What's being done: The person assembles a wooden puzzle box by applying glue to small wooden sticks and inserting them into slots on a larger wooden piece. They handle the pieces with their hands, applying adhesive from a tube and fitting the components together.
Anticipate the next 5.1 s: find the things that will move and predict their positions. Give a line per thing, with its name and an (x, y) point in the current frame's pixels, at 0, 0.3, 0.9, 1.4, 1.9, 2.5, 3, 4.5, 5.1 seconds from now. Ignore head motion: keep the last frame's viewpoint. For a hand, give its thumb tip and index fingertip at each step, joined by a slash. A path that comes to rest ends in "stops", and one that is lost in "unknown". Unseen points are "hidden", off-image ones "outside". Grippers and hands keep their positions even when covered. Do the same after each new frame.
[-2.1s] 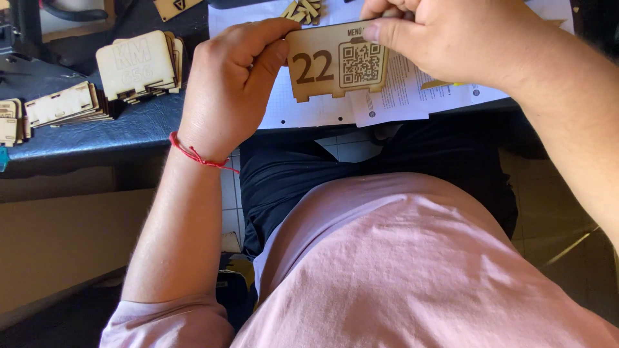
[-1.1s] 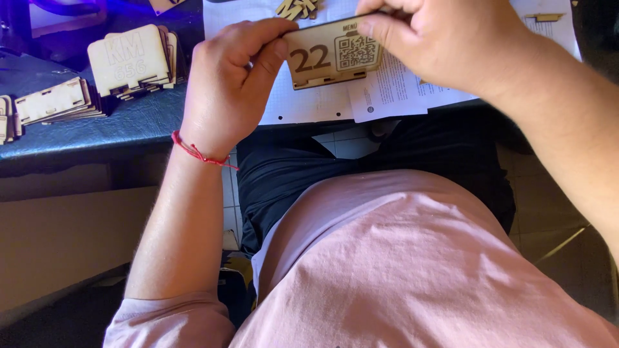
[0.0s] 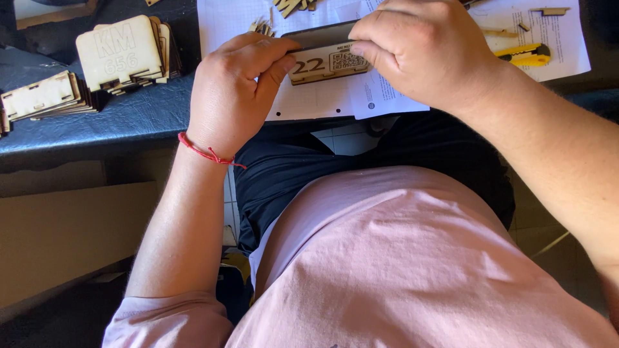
wooden panel with 22 and QR code: (329, 61) (328, 62) (329, 66) (329, 68) (331, 61) (330, 65) (323, 60) (337, 71) (387, 63)
slotted wooden base with KM back panel: (321, 38) (321, 38) (321, 38) (318, 42) (321, 37) (316, 40) (315, 35) (329, 36) (337, 23)
left hand: (289, 57)/(296, 48) (291, 57)/(296, 48) (290, 61)/(289, 63) (289, 66)/(280, 73) (291, 65)/(282, 71) (306, 69)/(279, 71) (306, 67)/(280, 69) (305, 90)/(298, 78) (327, 109)/(306, 97)
right hand: (349, 41)/(357, 38) (351, 40)/(358, 39) (357, 48)/(369, 48) (372, 45)/(382, 57) (380, 57)/(379, 63) (380, 52)/(382, 63) (362, 54)/(370, 58) (402, 74)/(420, 25) (348, 91)/outside

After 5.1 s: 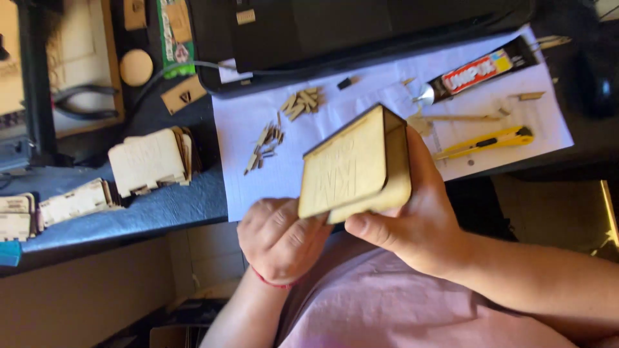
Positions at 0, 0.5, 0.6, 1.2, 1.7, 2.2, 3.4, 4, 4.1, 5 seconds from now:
wooden panel with 22 and QR code: (389, 186) (411, 203) (426, 214) (434, 272) (399, 298) (414, 299) (298, 213) (297, 213) (300, 213) (320, 240)
slotted wooden base with KM back panel: (343, 166) (364, 211) (378, 223) (385, 273) (359, 296) (371, 298) (247, 218) (250, 219) (250, 215) (270, 232)
short wooden stick: (504, 110) (504, 110) (504, 110) (504, 110) (504, 110) (504, 110) hidden (518, 110) (505, 111) hidden
left hand: (337, 216)/(318, 211) (389, 282)/(342, 172) (400, 292)/(354, 183) outside/(374, 231) (410, 345)/(356, 239) (418, 324)/(369, 239) (304, 257)/(289, 188) (302, 257)/(288, 175) (307, 258)/(298, 180) (298, 285)/(342, 201)
right hand: (358, 225)/(374, 129) (396, 270)/(370, 151) (410, 275)/(384, 156) (414, 330)/(385, 210) outside/(370, 235) (408, 343)/(384, 243) (466, 123)/(459, 113) (525, 108)/(512, 97) (515, 111)/(504, 103) (428, 142)/(423, 146)

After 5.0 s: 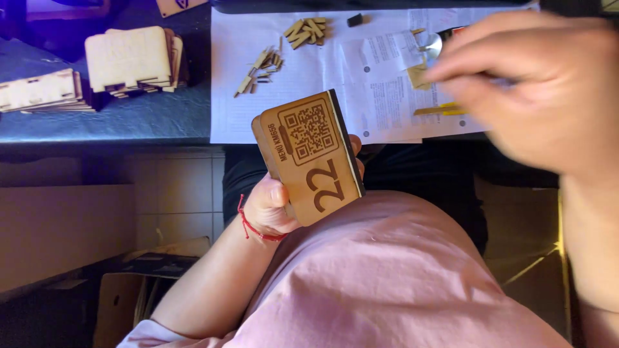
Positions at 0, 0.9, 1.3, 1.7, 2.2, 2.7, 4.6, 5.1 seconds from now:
wooden panel with 22 and QR code: (311, 158) (326, 165) (327, 166) (322, 160) (319, 156) (310, 161) hidden hidden
slotted wooden base with KM back panel: (261, 140) (286, 167) (285, 168) (279, 162) (278, 159) (254, 141) hidden hidden
short wooden stick: hidden (325, 105) hidden hidden hidden (413, 196) hidden hidden
left hand: (283, 192)/(338, 128) (311, 202)/(346, 151) (313, 202)/(346, 153) (312, 199)/(342, 149) (312, 198)/(341, 150) (277, 206)/(349, 137) unknown
right hand: (438, 68)/(433, 70) (334, 91)/(343, 92) (354, 99)/(349, 113) (356, 131)/(359, 142) (370, 173)/(372, 181) (430, 188)/(426, 175) unknown

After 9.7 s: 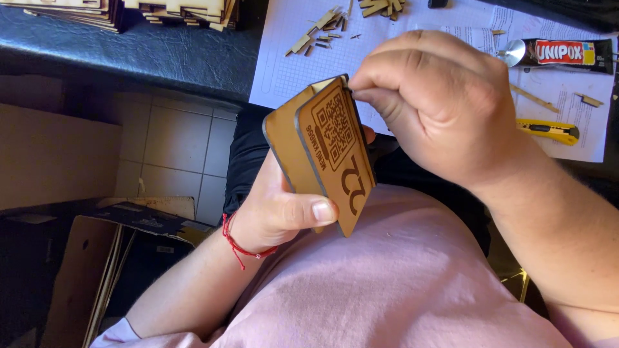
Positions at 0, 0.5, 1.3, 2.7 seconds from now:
wooden panel with 22 and QR code: (336, 155) (336, 154) (322, 160) (329, 162)
slotted wooden base with KM back panel: (291, 155) (292, 156) (267, 146) (276, 154)
thin wooden sliver: (349, 90) (364, 124) (388, 179) hidden
left hand: (331, 206)/(353, 122) (333, 207)/(361, 132) (301, 211)/(357, 126) (310, 216)/(355, 147)
right hand: (353, 84)/(361, 81) (382, 143)/(375, 151) (396, 174)/(400, 171) (379, 153)/(384, 167)

